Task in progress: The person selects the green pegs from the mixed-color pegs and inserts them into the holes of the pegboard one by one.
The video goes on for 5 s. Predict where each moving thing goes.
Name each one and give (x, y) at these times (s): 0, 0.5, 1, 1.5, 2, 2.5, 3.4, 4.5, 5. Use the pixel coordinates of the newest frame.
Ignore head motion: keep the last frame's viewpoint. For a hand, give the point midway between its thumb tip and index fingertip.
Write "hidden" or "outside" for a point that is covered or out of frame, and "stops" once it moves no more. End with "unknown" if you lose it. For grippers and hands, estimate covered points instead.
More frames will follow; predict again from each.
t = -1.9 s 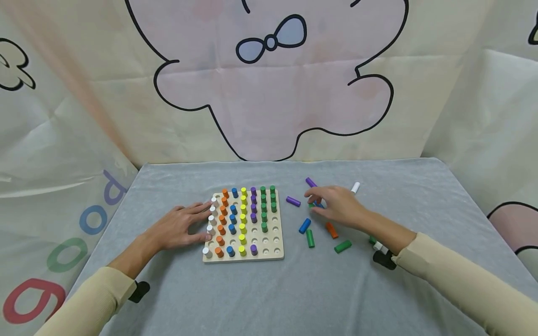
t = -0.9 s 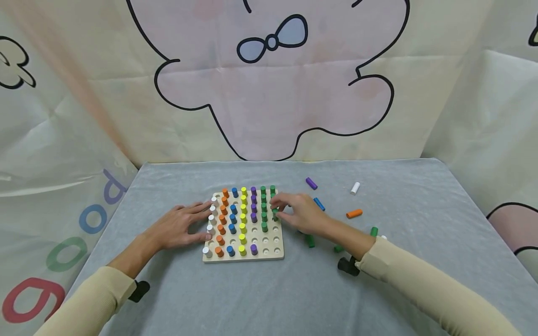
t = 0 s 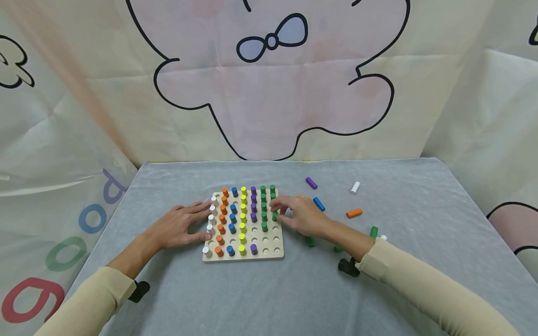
green peg: (374, 235) (374, 235) (374, 235) (374, 235) (374, 235) (375, 233) (366, 227) (349, 226) (344, 222)
right hand: (276, 213) (296, 207) (333, 211) (361, 218) (375, 227) (378, 229) (372, 223) (348, 222) (342, 220)

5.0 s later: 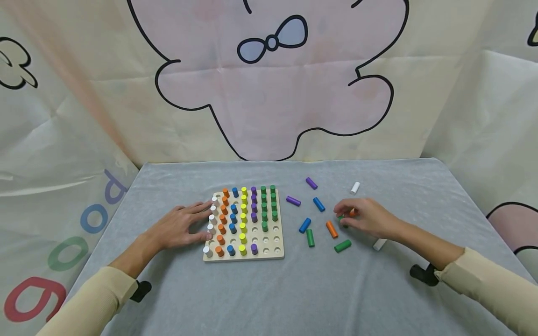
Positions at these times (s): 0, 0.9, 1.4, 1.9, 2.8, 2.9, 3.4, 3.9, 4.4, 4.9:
green peg: (344, 222) (289, 217) (277, 223) stops
right hand: (342, 220) (289, 215) (277, 219) (274, 223) (278, 224) (281, 223) (314, 223) (342, 230) (352, 241) (352, 243)

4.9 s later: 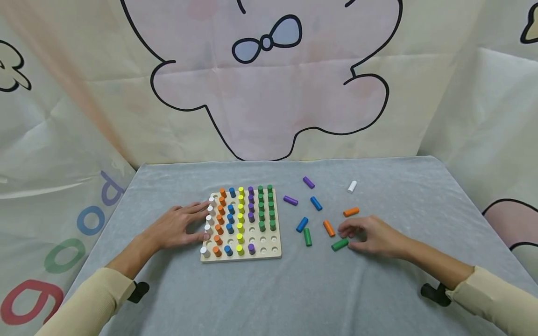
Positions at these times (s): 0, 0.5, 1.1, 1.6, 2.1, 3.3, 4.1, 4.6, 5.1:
green peg: (340, 245) (338, 243) (330, 241) (323, 242) (317, 241) (274, 232) stops
right hand: (348, 241) (347, 239) (338, 236) (326, 240) (317, 241) (275, 232) (273, 233) (273, 234) (276, 238)

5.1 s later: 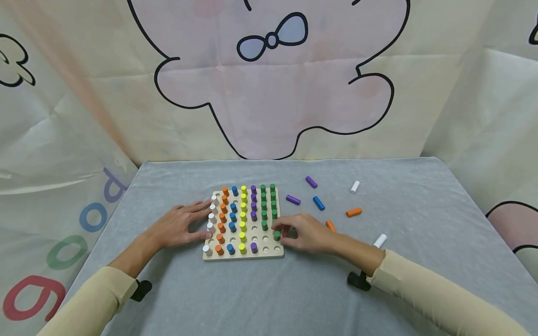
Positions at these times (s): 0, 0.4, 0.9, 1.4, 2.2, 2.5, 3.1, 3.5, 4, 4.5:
green peg: hidden hidden (311, 238) (310, 232) (309, 231) (304, 232) (299, 235) (297, 234) (290, 240) (280, 242)
right hand: (279, 237) (289, 234) (307, 231) (315, 230) (314, 228) (309, 229) (300, 234) (297, 235) (289, 241) (281, 241)

